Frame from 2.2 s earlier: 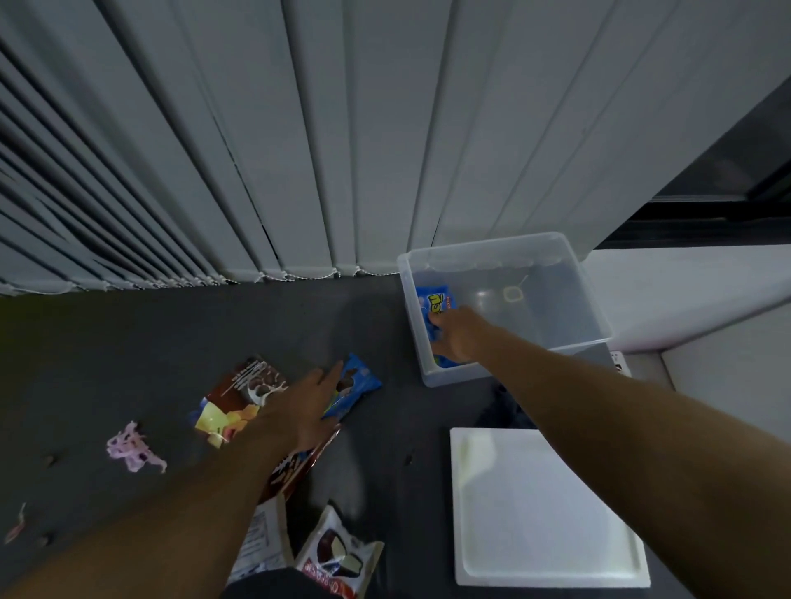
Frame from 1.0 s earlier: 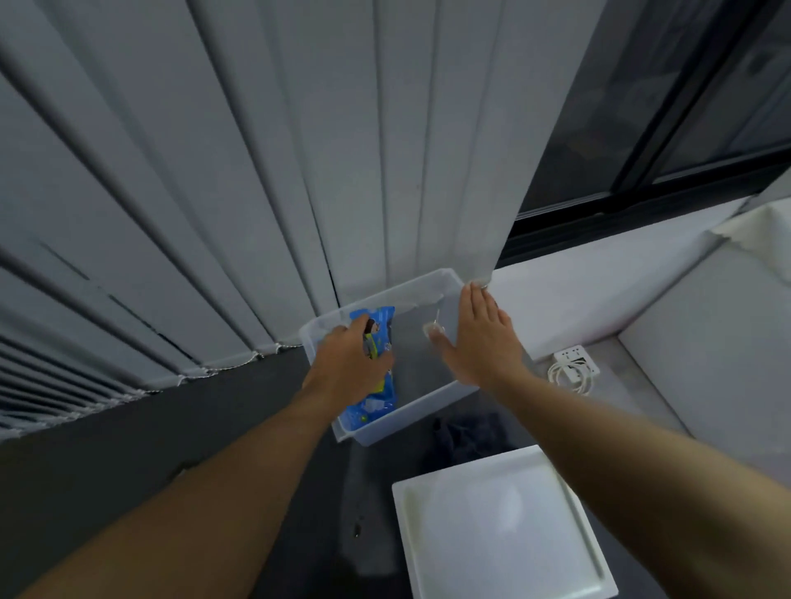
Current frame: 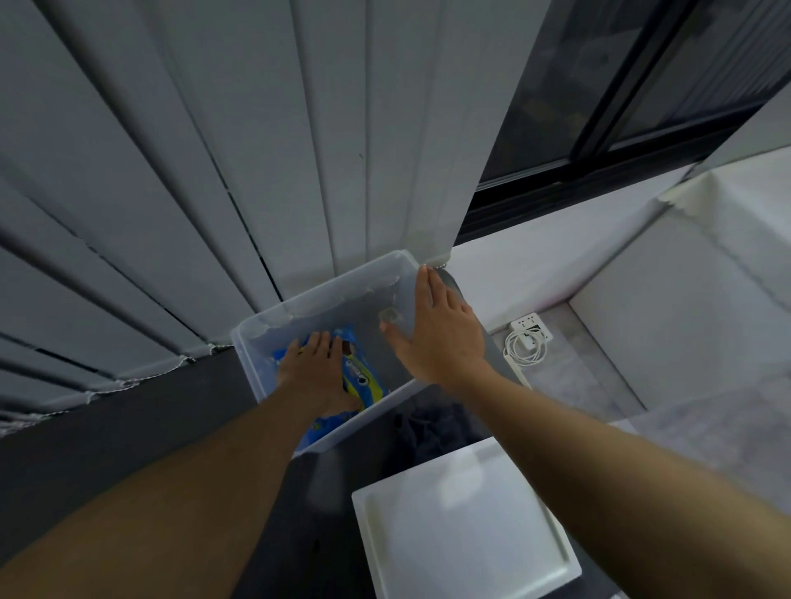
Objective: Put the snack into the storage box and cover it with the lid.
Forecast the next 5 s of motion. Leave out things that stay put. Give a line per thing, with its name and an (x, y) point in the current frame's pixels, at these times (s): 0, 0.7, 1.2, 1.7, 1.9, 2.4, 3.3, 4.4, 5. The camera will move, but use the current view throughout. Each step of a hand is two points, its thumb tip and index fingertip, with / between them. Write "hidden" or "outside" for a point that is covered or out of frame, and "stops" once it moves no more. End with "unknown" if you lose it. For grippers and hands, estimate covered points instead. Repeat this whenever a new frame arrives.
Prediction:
red and white Choco Pie packet: outside outside outside outside outside outside (203, 507) (367, 322) (369, 333)
white printed snack packet: outside outside outside outside outside outside (120, 548) (246, 391) (243, 387)
left hand: (362, 394)/(337, 327) (350, 377)/(335, 321) (255, 399)/(237, 348) (133, 552)/(104, 493) outside/(94, 549) outside (120, 533)/(81, 515) (252, 365)/(240, 352) (254, 357)/(234, 351)
right hand: (384, 319)/(424, 265) (382, 321)/(425, 266) (311, 362)/(337, 301) (175, 530)/(178, 443) (165, 596)/(165, 511) outside (189, 514)/(174, 470) (373, 332)/(370, 308) (370, 323)/(372, 281)

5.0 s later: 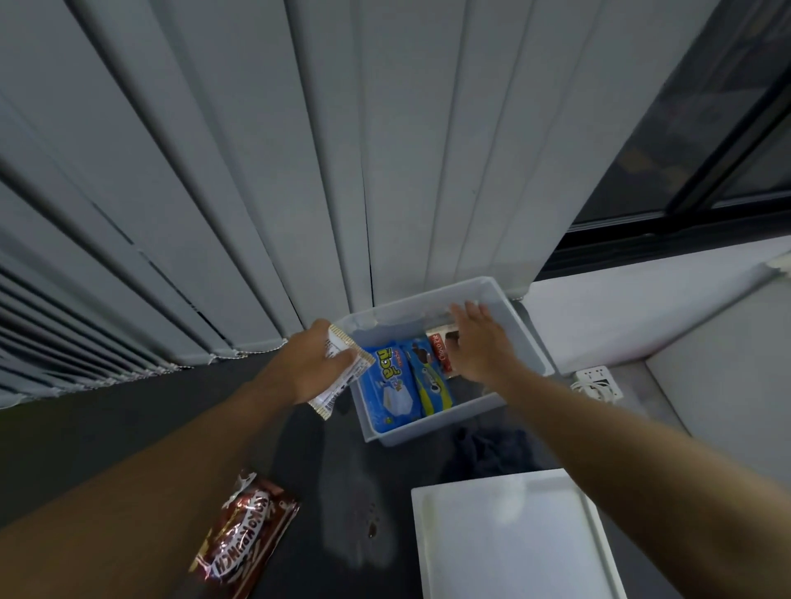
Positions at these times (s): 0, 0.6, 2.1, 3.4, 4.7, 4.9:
white printed snack packet: (340, 371) (403, 363) (483, 374) stops
brown Koko Krunch cereal bag: (243, 534) (243, 534) hidden (224, 522) (286, 382) (352, 355)
left hand: (354, 347)/(337, 339) (421, 342)/(410, 329) (449, 361)/(452, 323) (189, 546)/(167, 499) (211, 396)/(208, 401) (279, 373)/(281, 369)
right hand: (449, 338)/(455, 301) (500, 318)/(509, 289) (490, 317)/(508, 289) (253, 508)/(271, 455) (325, 371)/(327, 352) (385, 346)/(379, 330)

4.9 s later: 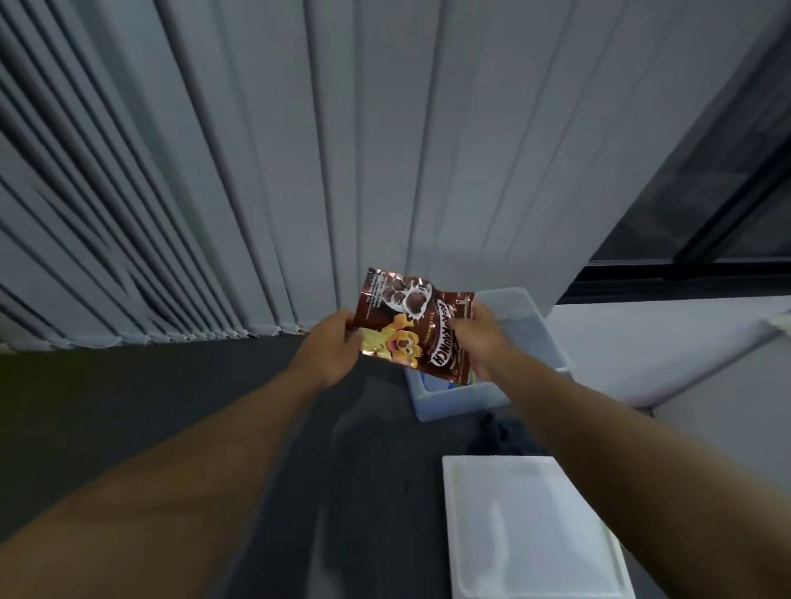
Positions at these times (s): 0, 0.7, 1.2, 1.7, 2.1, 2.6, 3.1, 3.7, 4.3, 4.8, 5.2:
brown Koko Krunch cereal bag: (415, 325) (459, 344) (444, 371) (439, 369) (444, 370) (463, 368) (463, 368) (463, 368) (463, 368) (463, 368) hidden
white plastic box lid: (531, 531) (531, 531) (531, 531) (531, 531) (531, 531) (531, 531) (531, 531) (513, 519) (510, 519) (516, 425) (486, 377)
left hand: (360, 329)/(360, 327) (409, 327)/(401, 300) (417, 316)/(407, 292) (416, 319)/(406, 291) (425, 327)/(410, 296) (440, 339)/(428, 305) (462, 426)/(463, 383) (480, 528)/(470, 480) (483, 517)/(465, 451) (454, 437)/(461, 381) (421, 393)/(419, 338)
right hand: (442, 322)/(438, 309) (484, 328)/(482, 330) (415, 368)/(445, 337) (414, 369)/(447, 336) (429, 343)/(454, 312) (473, 346)/(496, 313) (520, 422)/(545, 389) (556, 519)/(582, 505) (586, 533)/(597, 509) (610, 429)/(613, 408) (576, 358)/(563, 362)

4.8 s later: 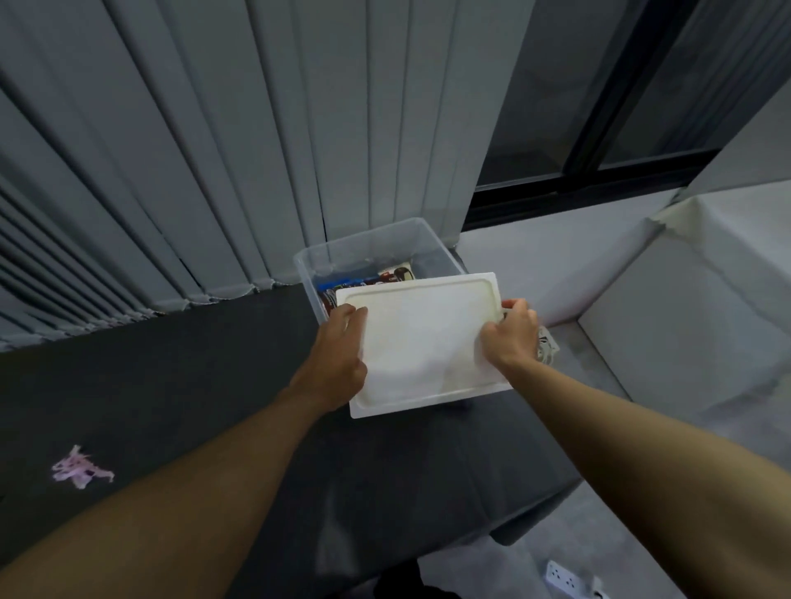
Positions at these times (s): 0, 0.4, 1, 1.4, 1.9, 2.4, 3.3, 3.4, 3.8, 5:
white plastic box lid: (424, 342) (394, 304) (382, 281) (380, 276) stops
left hand: (359, 360)/(359, 308) (326, 328)/(317, 277) (324, 298)/(315, 261) (328, 285)/(324, 275) (356, 263)/(318, 245) (362, 263)/(343, 237) (361, 260)/(343, 234) (361, 259)/(340, 233) (361, 260)/(340, 233) (362, 258)/(333, 232)
right hand: (499, 326)/(502, 308) (467, 271)/(457, 277) (447, 246)/(446, 248) (439, 242)/(439, 238) (399, 244)/(420, 222) (388, 248)/(411, 220) (382, 257)/(401, 228) (381, 256)/(401, 227) (384, 250)/(402, 222) (387, 249)/(410, 220)

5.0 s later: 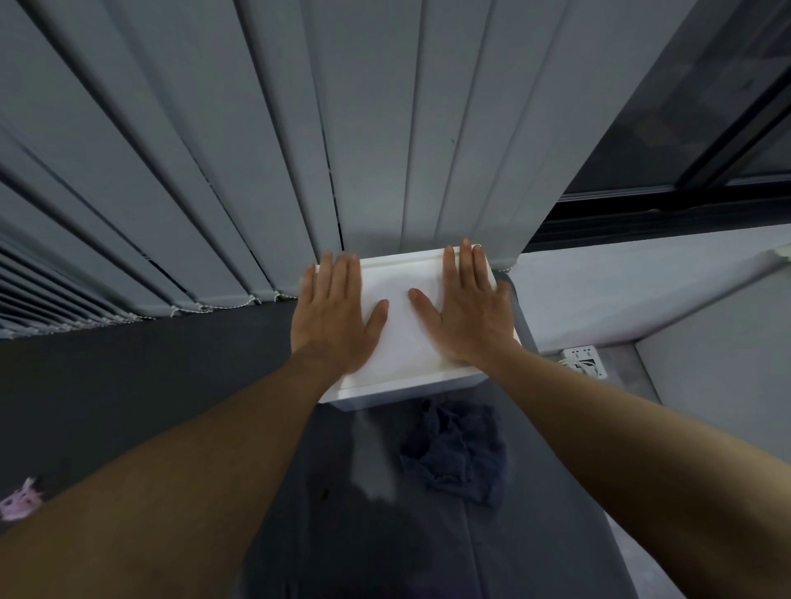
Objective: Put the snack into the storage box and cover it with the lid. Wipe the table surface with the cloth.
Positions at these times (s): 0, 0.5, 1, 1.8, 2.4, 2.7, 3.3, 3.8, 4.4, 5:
left hand: (382, 300)/(349, 256) (383, 305)/(354, 258) (381, 309)/(353, 263) (390, 302)/(347, 265) (383, 310)/(357, 265) (355, 331)/(343, 287) (207, 372)/(189, 315) outside outside (261, 444)/(261, 370)
right hand: (418, 289)/(455, 248) (420, 297)/(430, 265) (414, 294)/(463, 255) (407, 297)/(451, 258) (414, 294)/(449, 256) (413, 301)/(438, 263) (283, 330)/(315, 267) (76, 435)/(133, 346) (65, 505)/(127, 406) (390, 438)/(428, 367)

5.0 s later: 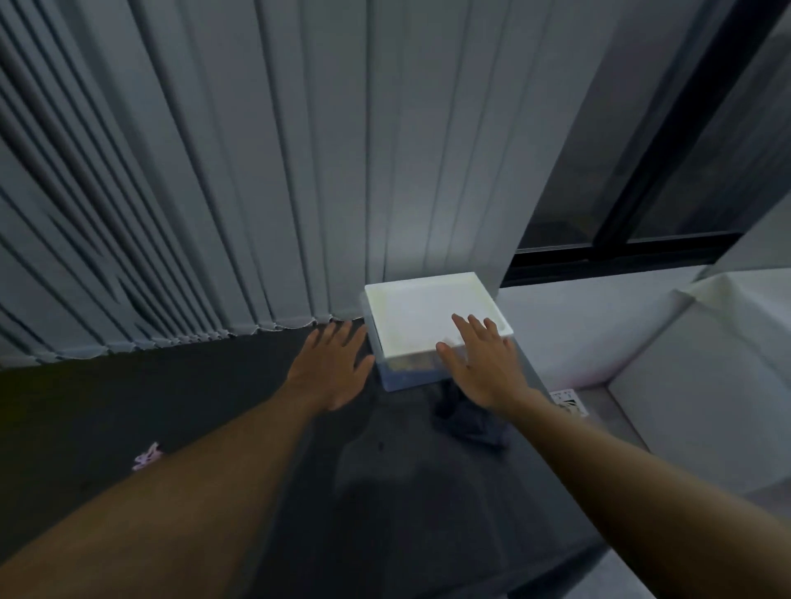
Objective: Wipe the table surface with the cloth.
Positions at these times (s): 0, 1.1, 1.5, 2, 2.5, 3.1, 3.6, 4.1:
dark blue cloth: (472, 417) (471, 407) (425, 407) (272, 410) (213, 458) (186, 470) (202, 490) hidden
left hand: (370, 352)/(362, 319) (440, 434)/(455, 409) (415, 422)/(413, 392) (256, 437)/(249, 404) (186, 511)/(191, 476) (138, 496)/(136, 466) (32, 558)/outside outside
right hand: (444, 342)/(458, 312) (482, 424)/(474, 404) (443, 402)/(428, 394) (281, 411)/(271, 403) (235, 477)/(226, 449) (198, 461)/(198, 430) (92, 494)/(88, 450) outside

